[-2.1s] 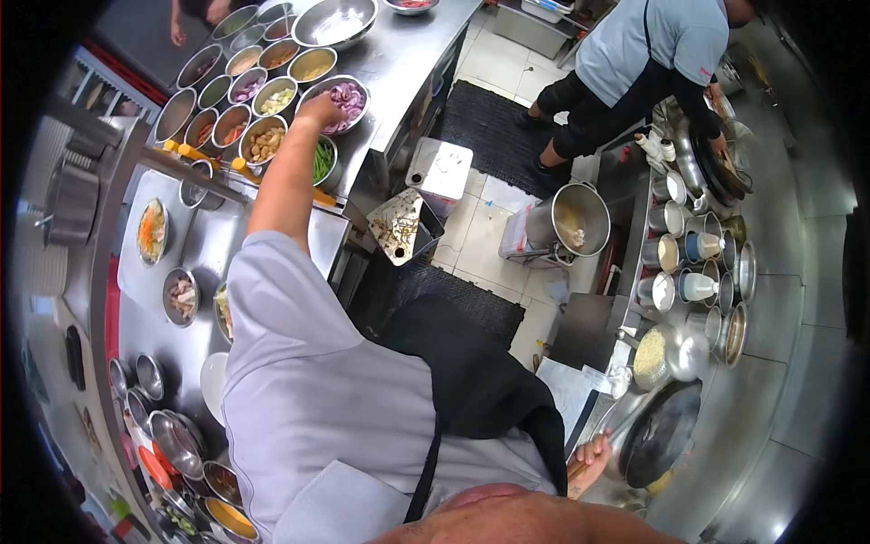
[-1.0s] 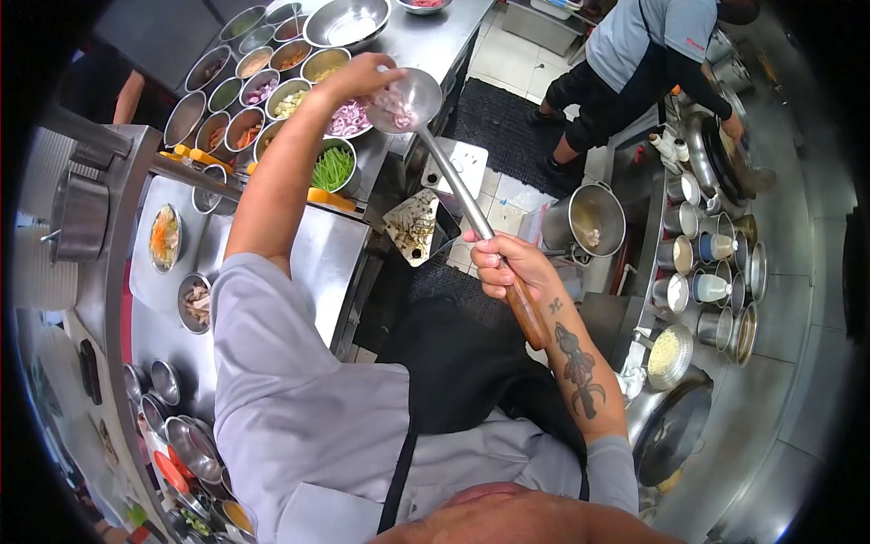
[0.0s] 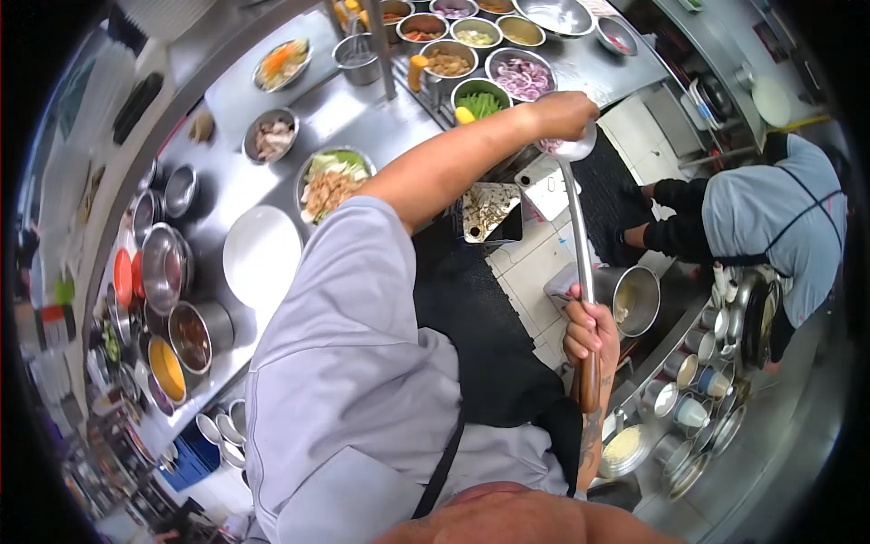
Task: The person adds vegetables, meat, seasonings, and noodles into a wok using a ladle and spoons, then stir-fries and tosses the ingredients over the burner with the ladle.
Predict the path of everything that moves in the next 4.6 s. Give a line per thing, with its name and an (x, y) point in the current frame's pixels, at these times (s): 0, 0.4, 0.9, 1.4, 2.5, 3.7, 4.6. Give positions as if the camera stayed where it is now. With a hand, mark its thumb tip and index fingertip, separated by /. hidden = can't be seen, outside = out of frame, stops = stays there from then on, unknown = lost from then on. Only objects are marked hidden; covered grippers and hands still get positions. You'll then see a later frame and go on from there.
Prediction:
long metal ladle with wooden handle: (578, 231) (607, 322) (625, 510) (562, 543) (565, 541) (531, 543) outside
shallow steel ingredient bowl: (333, 184) (333, 184) (360, 166) (652, 313) (648, 480) (653, 483) (640, 446)
chopped cabbage, vegetables and meat: (332, 185) (332, 185) (359, 163) (651, 309) (648, 476) (652, 485) (640, 445)
handful of sliced red onion: (552, 143) (601, 218) (674, 468) (587, 529) (594, 526) hidden (570, 543)
left hand: (584, 126)/(588, 118) (294, 168)/(289, 163) (320, 162)/(320, 156) (629, 290)/(627, 286) (657, 461)/(659, 462) (651, 468)/(653, 468) (643, 426)/(643, 423)
right hand: (592, 306)/(577, 291) (596, 406)/(588, 390) (585, 532)/(592, 521) (538, 541)/(536, 541) (541, 537)/(541, 538) (512, 530)/(512, 523) (499, 538)/(499, 534)

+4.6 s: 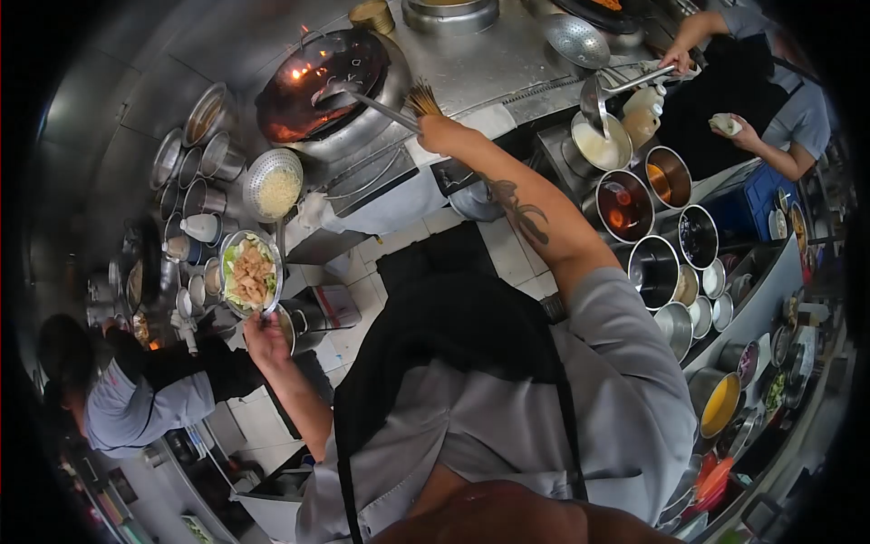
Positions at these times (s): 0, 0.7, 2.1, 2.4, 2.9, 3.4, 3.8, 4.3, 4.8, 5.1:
long metal ladle with wooden handle: (385, 110) (335, 81) (344, 83) (329, 62) (330, 56) (333, 75) (259, 138) (216, 138) (188, 158) (182, 169)
shallow steel ingredient bowl: (250, 273) (230, 162) (219, 157) (268, 92) (274, 69) (244, 92) (263, 383) (470, 518) hidden hidden
chopped cabbage, vegetables and meat: (250, 273) (247, 175) (233, 165) (297, 98) (330, 89) stops
handful of sliced red onion: (326, 99) (307, 89) hidden (313, 89) hidden hidden hidden hidden hidden hidden
left hand: (253, 312)/(253, 311) (224, 196)/(222, 193) (222, 194)/(217, 189) (272, 113)/(269, 110) (274, 90)/(273, 88) (258, 111)/(258, 111) (292, 384)/(291, 384) (475, 506)/(472, 504) (314, 357)/(323, 358) (340, 375)/(348, 376)
right hand: (426, 139)/(427, 139) (356, 102)/(363, 107) (366, 106)/(373, 105) (349, 94)/(353, 98) (349, 84)/(349, 87) (377, 105)/(368, 103) (348, 135)/(332, 145) (270, 134)/(258, 142) (207, 162)/(208, 162) (196, 173)/(200, 172)

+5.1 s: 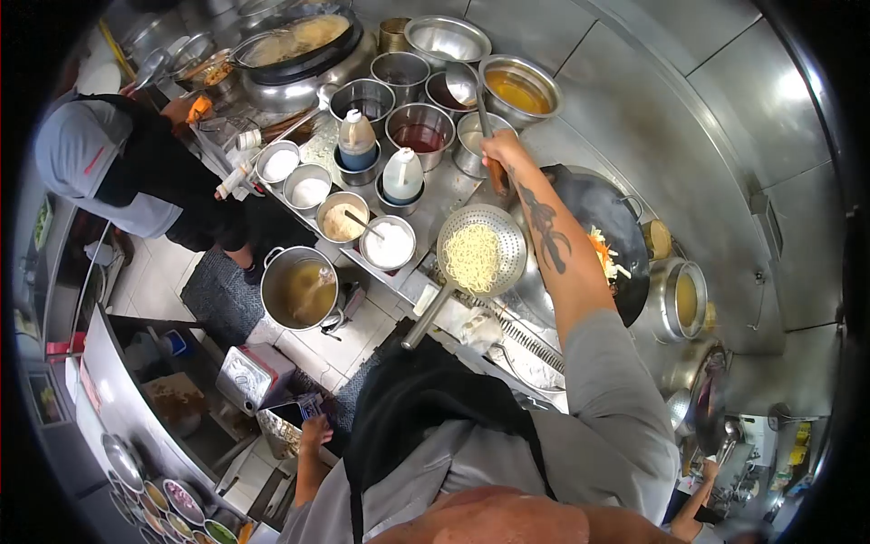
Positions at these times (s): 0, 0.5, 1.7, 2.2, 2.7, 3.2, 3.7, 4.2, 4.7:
long metal ladle with wooden handle: (483, 116) (494, 105) (654, 358) (388, 383) (307, 326) (304, 327) (328, 365) (549, 408) (641, 339)
left hand: (323, 415)/(328, 421) (309, 396)/(313, 402) (355, 435)/(347, 438) (316, 458)/(318, 461) (332, 508)/(331, 507) (330, 507)/(332, 505) (316, 465)/(318, 465) (428, 417)/(423, 407) (546, 427)/(552, 407)
right hand: (482, 144)/(484, 150) (507, 119)/(496, 119) (622, 408)/(626, 391) (438, 445)/(427, 430) (313, 345)/(315, 346) (320, 342)/(323, 343) (364, 392)/(354, 388) (572, 439)/(552, 433) (625, 381)/(625, 368)

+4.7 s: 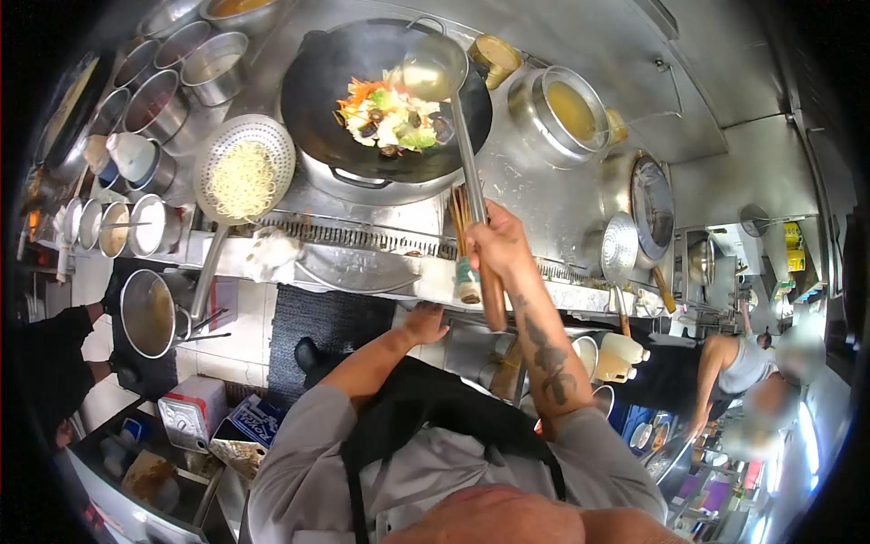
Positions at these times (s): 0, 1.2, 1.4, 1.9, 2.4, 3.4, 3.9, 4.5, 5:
long metal ladle with wooden handle: (466, 156) (472, 153) (470, 140) (432, 127) (413, 123) (268, 37) (181, 33) (120, 82) (78, 217)
small metal seasoning spoon: (128, 224) (128, 224) (128, 224) (129, 240) (129, 232) (74, 230) (77, 232) (85, 234) (68, 250)
left hand: (446, 327)/(442, 300) (171, 328)/(168, 327) (116, 259)/(114, 259) (120, 239)/(119, 238) (121, 240)/(120, 238) (65, 234)/(66, 236) (67, 235)/(67, 238) (71, 242)/(72, 243) (54, 266)/(56, 266)
right hand: (470, 229)/(466, 210) (482, 244)/(490, 219) (463, 241)/(471, 216) (398, 238)/(411, 215) (399, 228)/(410, 205) (247, 183)/(272, 145) (168, 177)/(193, 135) (117, 206)/(133, 172) (88, 275)/(96, 257)

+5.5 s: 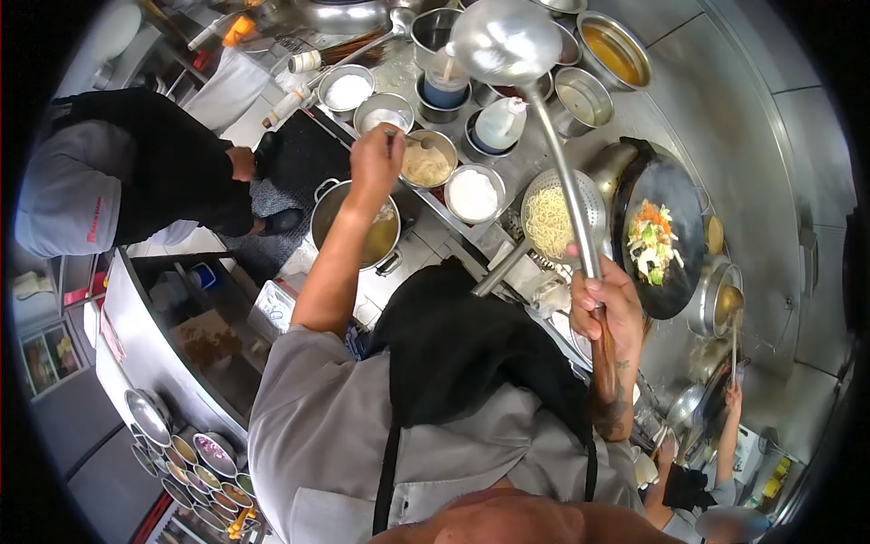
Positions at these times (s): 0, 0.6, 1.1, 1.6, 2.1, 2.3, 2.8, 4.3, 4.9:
long metal ladle with wooden handle: (563, 170) (627, 207) (578, 267) (600, 280) (614, 288) (613, 288) (592, 285) (543, 14) (529, 17)
small metal seasoning spoon: (412, 141) (430, 151) (421, 146) (488, 184) (487, 191) (479, 189) (457, 165) (452, 181) (452, 181)
left hand: (398, 133)/(394, 133) (423, 142)/(417, 141) (392, 134)/(393, 137) (483, 180)/(476, 178) (483, 182)/(478, 179) (464, 177)/(459, 175) (460, 170)/(449, 172) (348, 327)/(351, 331) (347, 336)/(349, 337)
right hand: (593, 283)/(572, 251) (626, 319)/(617, 290) (589, 357)/(578, 335) (599, 364)/(592, 341) (611, 373)/(603, 352) (610, 376)/(603, 354) (602, 366)/(593, 347) (552, 28)/(555, 32) (527, 45)/(530, 51)

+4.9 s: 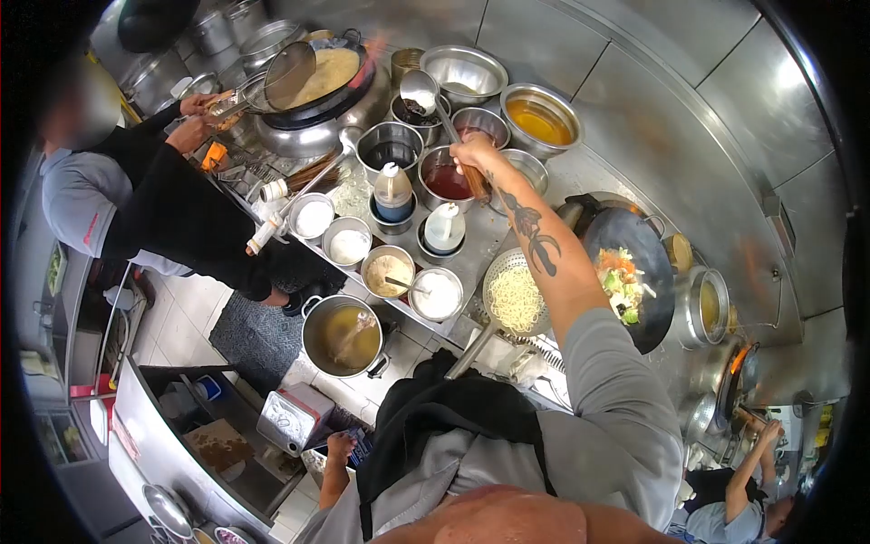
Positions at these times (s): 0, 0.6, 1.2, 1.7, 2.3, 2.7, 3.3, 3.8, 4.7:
long metal ladle with wooden handle: (446, 122) (462, 140) (655, 301) (650, 340) (649, 357) (662, 354) (681, 373) (674, 352) (435, 172)
plastic sauce bottle with blue base: (444, 227) (444, 227) (450, 224) (452, 223) (526, 231) (649, 287) (627, 289) (590, 270) (446, 229)
left hand: (350, 435)/(352, 436) (338, 356)/(331, 343) (465, 247)/(437, 206) (468, 240)/(444, 210) (550, 249)/(523, 202) (644, 311)/(656, 275) (639, 295)/(649, 280) (602, 282)/(584, 243) (412, 262)/(386, 229)
right hand: (450, 150)/(454, 155) (476, 155)/(472, 158) (636, 361)/(649, 345) (640, 377)/(639, 368) (651, 378)/(645, 377) (648, 392)/(647, 384) (664, 409)/(664, 400) (660, 399)/(669, 383) (456, 208)/(460, 209)

